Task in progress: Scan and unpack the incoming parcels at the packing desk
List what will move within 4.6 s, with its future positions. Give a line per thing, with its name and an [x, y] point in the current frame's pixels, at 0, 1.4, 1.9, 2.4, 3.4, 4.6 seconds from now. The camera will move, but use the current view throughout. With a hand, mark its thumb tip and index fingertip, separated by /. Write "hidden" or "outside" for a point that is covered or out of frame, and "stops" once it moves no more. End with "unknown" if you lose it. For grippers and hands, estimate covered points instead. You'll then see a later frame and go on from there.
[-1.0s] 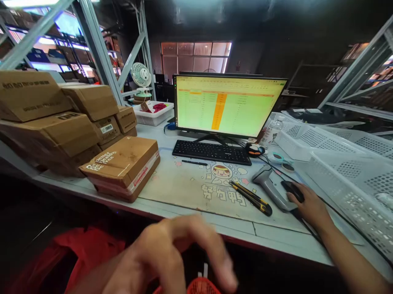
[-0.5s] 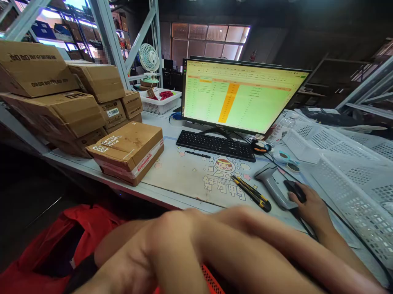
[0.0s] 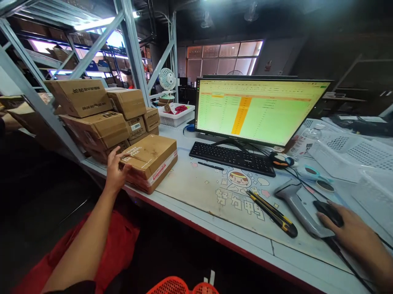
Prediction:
taped brown cardboard parcel: [149, 161] hidden hidden [198, 173] [190, 177] [190, 178]
grey barcode scanner: [300, 207] [300, 207] [300, 207] [295, 197] [289, 200] [291, 204]
black computer mouse: [328, 213] [324, 215] [337, 224] [337, 224] [337, 224] [333, 218]
right hand: [317, 211]/[323, 203] [315, 212]/[319, 202] [327, 206]/[334, 197] [290, 205]/[300, 204] [279, 190]/[287, 195] [327, 216]/[334, 209]

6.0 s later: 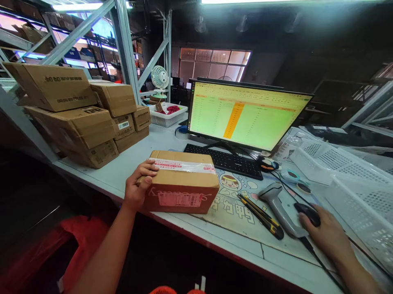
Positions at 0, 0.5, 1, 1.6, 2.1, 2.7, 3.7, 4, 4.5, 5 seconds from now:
taped brown cardboard parcel: [182, 182] [181, 181] [176, 180] [176, 184] [156, 181] [185, 180] [185, 182] [185, 184] [184, 178] [186, 182]
black and yellow utility knife: [262, 216] [249, 203] [228, 187] [223, 205] [247, 230] [231, 213] [171, 155] [159, 161] [161, 162] [162, 164]
black computer mouse: [308, 214] [312, 221] stops
left hand: [149, 175]/[155, 176] [161, 154]/[163, 146] [160, 151]/[164, 146] [161, 153]/[161, 149] [146, 195]/[130, 182] [185, 195]/[181, 169] [193, 190]/[186, 173] stops
right hand: [305, 210]/[308, 204] [248, 204]/[244, 195] [217, 176]/[213, 165] [216, 200]/[213, 180] [236, 211]/[236, 192] [219, 197]/[219, 179] [188, 158]/[176, 151] [175, 159]/[174, 162] unknown

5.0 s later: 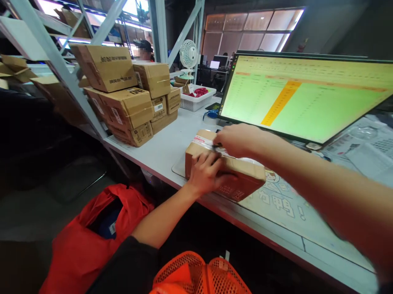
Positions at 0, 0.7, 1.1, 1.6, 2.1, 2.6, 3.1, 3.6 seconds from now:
taped brown cardboard parcel: [228, 169] [227, 166] [225, 167] [226, 160] [221, 166] [224, 168] [214, 165] [221, 166]
black and yellow utility knife: [220, 149] [297, 206] [297, 206] [297, 206] [297, 206] [297, 206] hidden hidden
left hand: [238, 176]/[227, 161] [237, 176]/[226, 163] [236, 176]/[226, 164] [236, 174]/[225, 163] [221, 142]/[208, 143] [217, 145]/[201, 149] [276, 170]/[250, 158] [278, 217]/[258, 200]
right hand: [232, 148]/[221, 149] [271, 172]/[267, 165] [232, 151]/[233, 144] [242, 119]/[242, 122] [231, 133]/[232, 143] stops

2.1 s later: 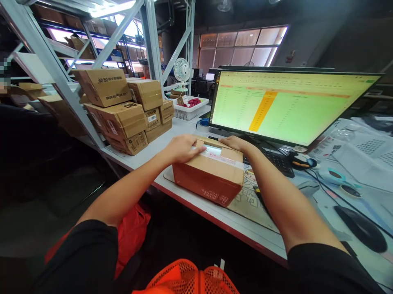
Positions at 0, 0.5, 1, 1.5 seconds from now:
left hand: [204, 147]/[194, 148] [196, 149]/[184, 154] [252, 171]/[232, 161] [246, 211]/[231, 197]

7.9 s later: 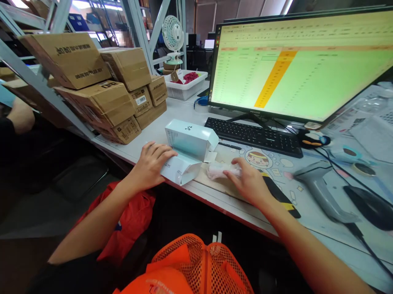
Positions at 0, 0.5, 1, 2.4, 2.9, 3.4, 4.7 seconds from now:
pale blue beauty product box: [177, 167] [165, 154] [148, 151] [140, 140] stops
pale blue product box with loose flap: [192, 139] [192, 139] [192, 139] [181, 208] [177, 205] [175, 209] [174, 246]
bubble-wrapped bundle: [222, 171] [247, 166] stops
left hand: [169, 170]/[177, 155] [163, 170]/[149, 152] [141, 161]/[134, 145] [179, 236]/[184, 187] [172, 227]/[161, 193] [164, 225]/[154, 198] [163, 265]/[175, 223]
right hand: [225, 170]/[230, 165] [253, 179]/[253, 170] outside/[238, 290] [185, 224]/[169, 197] [190, 216]/[181, 191] [194, 227]/[186, 216] [186, 249]/[172, 229]

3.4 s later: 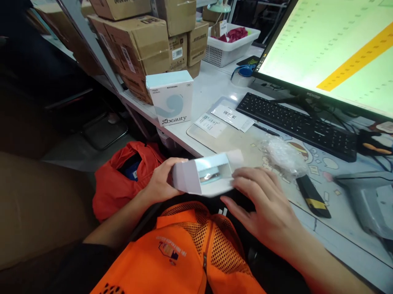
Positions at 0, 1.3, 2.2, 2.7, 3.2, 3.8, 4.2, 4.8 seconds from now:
pale blue product box with loose flap: [208, 176] [195, 207] [195, 213] [196, 212] [194, 208] [190, 206] [193, 207] [194, 209]
small white labelled sachet: [211, 125] [211, 125] [206, 130] [218, 160] [207, 191] [198, 192] [199, 193] [194, 194]
left hand: [188, 187]/[184, 161] [181, 217]/[198, 189] [183, 233]/[185, 200] [182, 226]/[187, 194] [180, 223]/[186, 188] [181, 223]/[186, 186] [180, 223]/[187, 187] [184, 230]/[195, 198]
right hand: [228, 197]/[224, 185] [205, 212]/[193, 193] [198, 154]/[205, 136] [220, 167]/[220, 168] [216, 191]/[206, 185] [203, 195]/[195, 190] [202, 194]/[194, 188] [197, 191]/[197, 193]

